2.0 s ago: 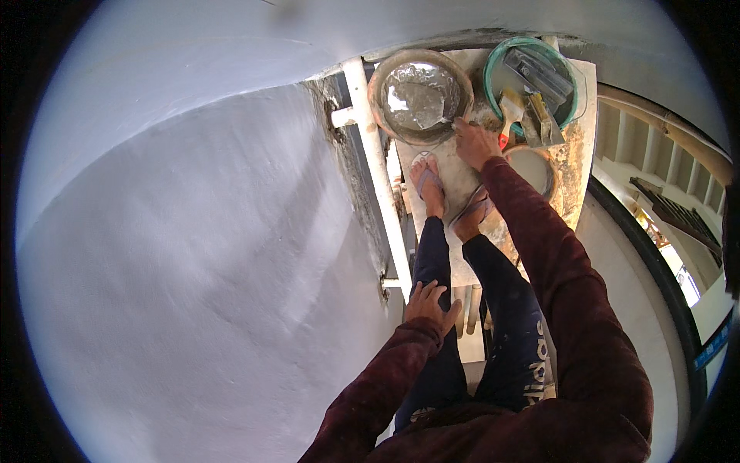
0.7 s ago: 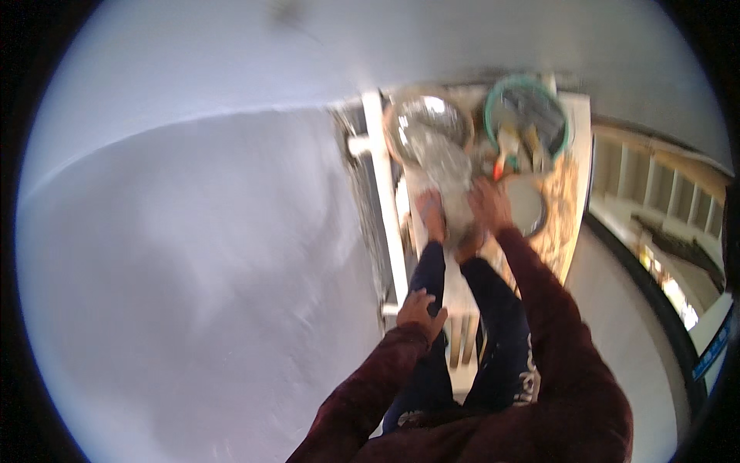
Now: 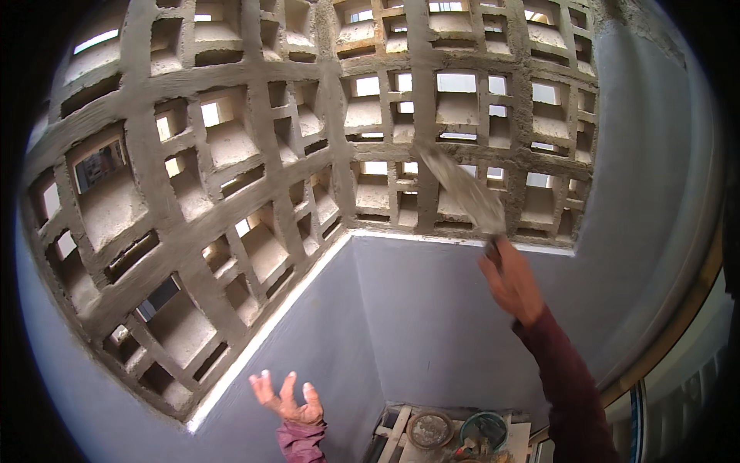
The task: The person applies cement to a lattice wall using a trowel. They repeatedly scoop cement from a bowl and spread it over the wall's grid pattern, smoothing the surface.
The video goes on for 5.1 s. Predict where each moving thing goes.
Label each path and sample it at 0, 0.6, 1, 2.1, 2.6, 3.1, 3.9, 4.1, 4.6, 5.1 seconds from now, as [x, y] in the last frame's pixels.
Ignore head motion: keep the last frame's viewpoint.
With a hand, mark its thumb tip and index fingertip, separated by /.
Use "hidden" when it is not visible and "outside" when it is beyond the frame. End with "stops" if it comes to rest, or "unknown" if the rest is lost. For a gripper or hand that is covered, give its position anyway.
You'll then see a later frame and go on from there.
steel trowel with wooden handle: [482, 214] [380, 112] [380, 106] [417, 106] [451, 112] [375, 106] [426, 112] [386, 109] stops
left hand: [308, 387]/[297, 378] [295, 399]/[289, 393] [297, 402]/[299, 400] [291, 392]/[279, 383] [287, 389]/[276, 380] [293, 392]/[281, 383] [295, 394]/[288, 387] [297, 393]/[293, 387] [294, 392]/[284, 384] [294, 392]/[284, 384]
right hand: [485, 263]/[492, 248] [365, 139]/[371, 149] [376, 128]/[370, 137] [427, 125]/[412, 132] [462, 133]/[446, 139] [375, 127]/[366, 135] [416, 134]/[403, 137] [391, 133]/[379, 139] [388, 128]/[379, 134] [371, 125]/[367, 135]

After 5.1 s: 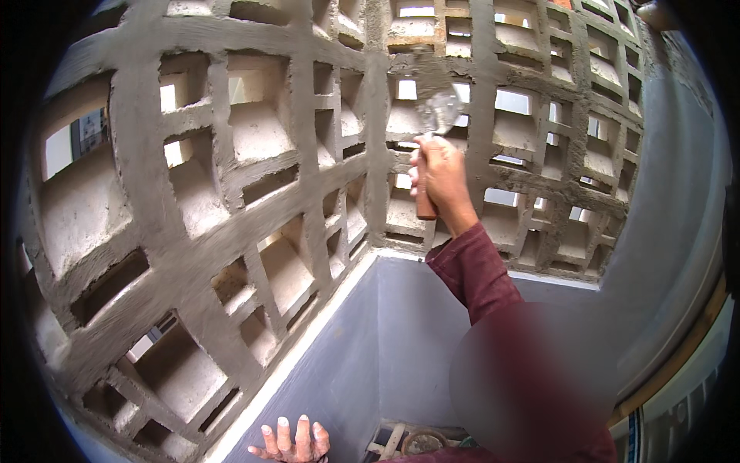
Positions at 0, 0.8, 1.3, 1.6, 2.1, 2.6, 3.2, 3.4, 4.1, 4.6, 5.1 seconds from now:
steel trowel with wooden handle: [438, 116] [500, 132] [522, 140] [471, 117] [425, 113] [434, 124] [465, 118] [418, 118] [414, 112] [472, 120] [515, 128]
right hand: [420, 138]/[413, 148] [497, 156]/[479, 154] [513, 163]/[494, 163] [478, 141]/[460, 143] [427, 139]/[413, 143] [422, 151]/[407, 153] [450, 145]/[440, 147] [414, 141]/[407, 151] [409, 134]/[398, 139] [470, 144]/[453, 145] [497, 149]/[481, 151]

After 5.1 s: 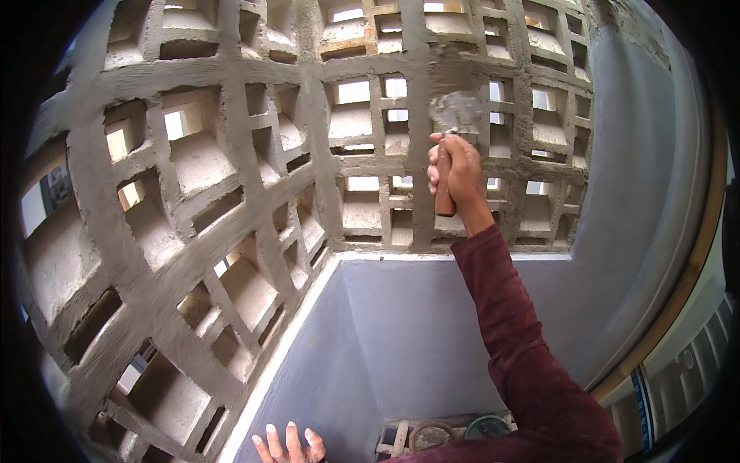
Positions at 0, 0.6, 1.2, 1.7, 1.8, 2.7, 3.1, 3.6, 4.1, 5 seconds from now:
steel trowel with wooden handle: [454, 115] [435, 137] [423, 114] [361, 123] [359, 113] [485, 109] [513, 246] [501, 443] [457, 451] outside
left hand: [305, 433]/[291, 427] [307, 438]/[305, 435] [310, 437]/[309, 436] [312, 440]/[308, 436] [312, 441]/[308, 435] [306, 435]/[290, 429] [403, 456]/[395, 447] outside outside outside
right hand: [438, 138]/[423, 142] [429, 160]/[412, 162] [425, 140]/[409, 143] [371, 145]/[361, 154] [362, 136]/[352, 145] [460, 127]/[445, 134] [513, 294]/[501, 290] [509, 457]/[512, 449] [457, 462]/outside outside

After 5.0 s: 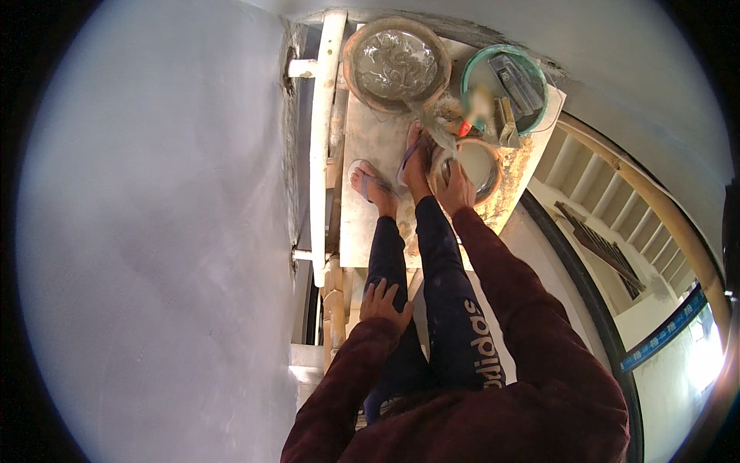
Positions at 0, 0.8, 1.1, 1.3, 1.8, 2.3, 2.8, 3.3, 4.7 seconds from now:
steel trowel with wooden handle: [446, 141] [465, 106] [420, 94] [407, 80] [401, 82] [420, 84] [410, 96] [401, 106] [549, 232]
left hand: [409, 306]/[394, 286] [407, 301]/[393, 284] [412, 301]/[397, 284] [413, 299]/[398, 284] [411, 298]/[398, 284] [408, 299]/[396, 285] [408, 299]/[396, 284] [407, 300]/[395, 287] [340, 279]/[324, 260]
right hand: [442, 176]/[448, 166] [495, 143]/[484, 115] [447, 128]/[444, 107] [428, 120]/[427, 93] [434, 114]/[425, 87] [461, 81]/[446, 71] [451, 99]/[434, 84] [429, 126]/[427, 111] [534, 269]/[557, 230]

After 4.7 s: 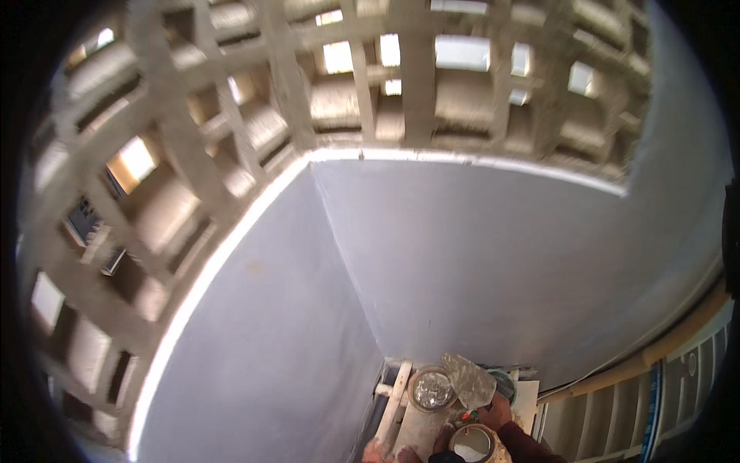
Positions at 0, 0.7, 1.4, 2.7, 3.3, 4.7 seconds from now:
steel trowel with wooden handle: [476, 391] [625, 107] outside outside outside outside
left hand: [392, 451]/[386, 442] [262, 381]/[248, 368] [263, 374]/[244, 363] [232, 400]/[203, 395] stops
right hand: [477, 406]/[482, 393] [635, 165]/[634, 163] [561, 2]/[548, 16] [583, 3]/[583, 26] [591, 15]/[588, 35] [590, 19]/[582, 35]

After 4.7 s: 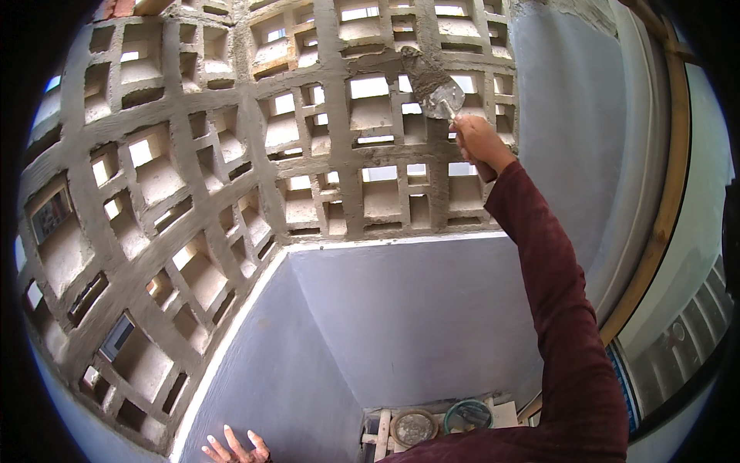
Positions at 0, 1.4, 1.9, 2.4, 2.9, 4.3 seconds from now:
steel trowel with wooden handle: [443, 100] [401, 104] [405, 119] [443, 92] [455, 87] [447, 28]
right hand: [460, 118]/[455, 134] [411, 127]/[410, 140] [420, 138]/[424, 149] [460, 109]/[463, 126] [463, 104]/[472, 116] [469, 36]/[481, 37]

